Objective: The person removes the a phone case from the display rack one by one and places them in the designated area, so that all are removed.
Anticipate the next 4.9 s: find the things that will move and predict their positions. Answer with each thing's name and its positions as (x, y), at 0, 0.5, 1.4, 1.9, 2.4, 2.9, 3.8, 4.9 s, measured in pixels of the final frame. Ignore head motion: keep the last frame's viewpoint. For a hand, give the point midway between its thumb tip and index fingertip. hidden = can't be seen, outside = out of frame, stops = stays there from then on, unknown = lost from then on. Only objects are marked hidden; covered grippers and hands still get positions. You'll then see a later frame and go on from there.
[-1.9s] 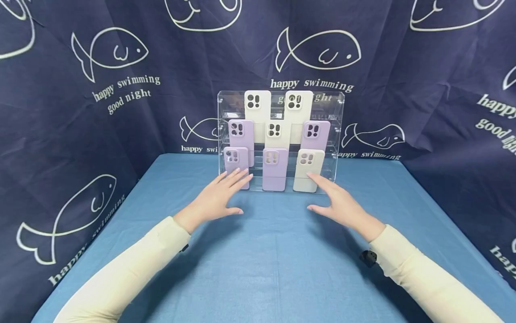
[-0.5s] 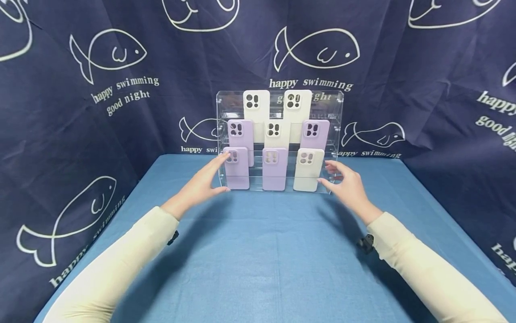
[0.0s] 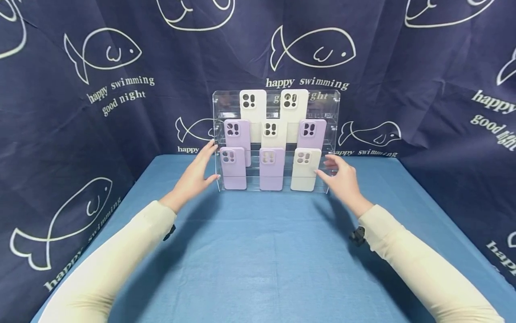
white phone case: (306, 170) (306, 170) (306, 170) (305, 170) (306, 170) (305, 170) (310, 162) (312, 152)
right hand: (326, 163) (328, 163) (324, 164) (323, 164) (323, 165) (323, 164) (327, 158) (331, 149)

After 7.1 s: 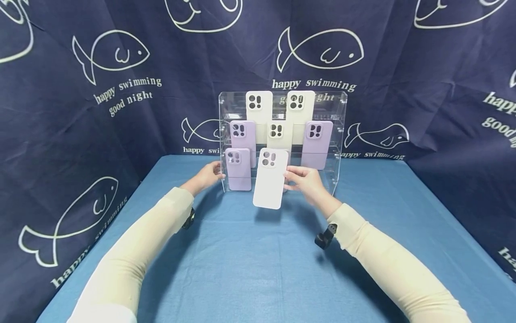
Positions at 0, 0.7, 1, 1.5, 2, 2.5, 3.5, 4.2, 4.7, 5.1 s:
white phone case: (271, 179) (255, 195) (246, 200) (234, 206) (226, 208) (221, 210) (214, 211) (211, 213) stops
right hand: (289, 171) (272, 186) (262, 191) (250, 196) (242, 201) (237, 203) (230, 203) stops

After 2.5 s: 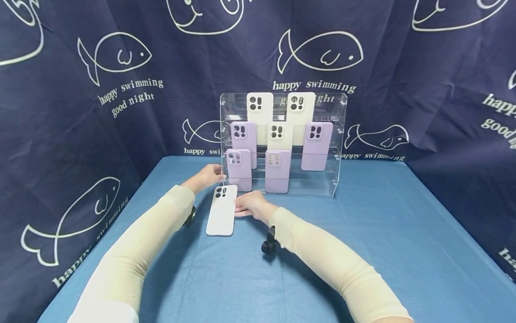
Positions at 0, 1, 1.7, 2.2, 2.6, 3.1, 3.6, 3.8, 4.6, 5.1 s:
white phone case: (222, 210) (215, 211) (211, 213) stops
right hand: (238, 203) (230, 203) (231, 204) (230, 206) (231, 206) (235, 202) (239, 196) (243, 189) (268, 170) (283, 165)

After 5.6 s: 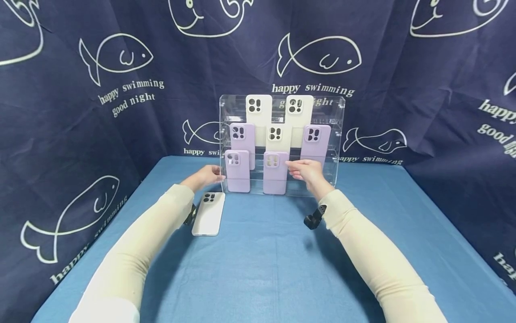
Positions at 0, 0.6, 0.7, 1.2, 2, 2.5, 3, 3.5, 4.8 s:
purple phone case: (276, 173) (276, 173) (276, 173) (276, 173) (275, 167) (276, 158) (273, 157) (266, 163) (250, 193)
right hand: (292, 163) (294, 166) (293, 167) (291, 170) (292, 164) (292, 157) (291, 154) (283, 161) (266, 189)

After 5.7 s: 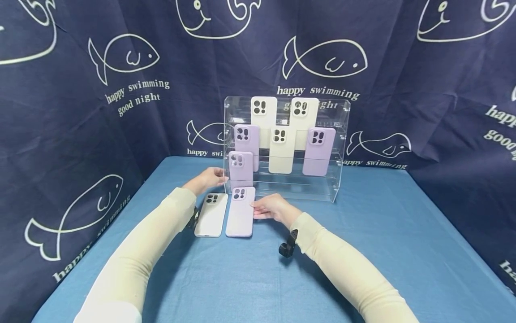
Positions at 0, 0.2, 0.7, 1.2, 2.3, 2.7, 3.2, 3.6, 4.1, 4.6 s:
right hand: (255, 206) (253, 208) (251, 210) (249, 212) (248, 212) (249, 212) (251, 209) (254, 202) (258, 193) (259, 178)

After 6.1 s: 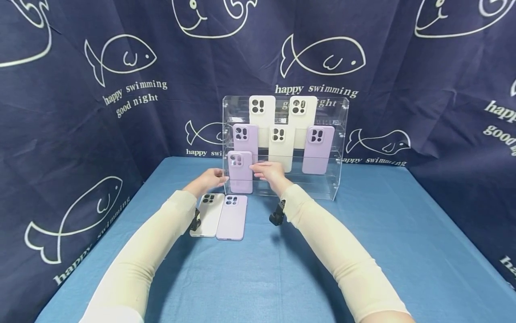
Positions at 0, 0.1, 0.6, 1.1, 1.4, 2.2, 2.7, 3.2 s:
purple phone case: (240, 172) (241, 172) (241, 171) (244, 166) (246, 162) (249, 158) (255, 162) (257, 173)
right hand: (257, 166) (255, 168) (255, 170) (260, 164) (261, 159) (267, 155) (271, 158) (274, 169)

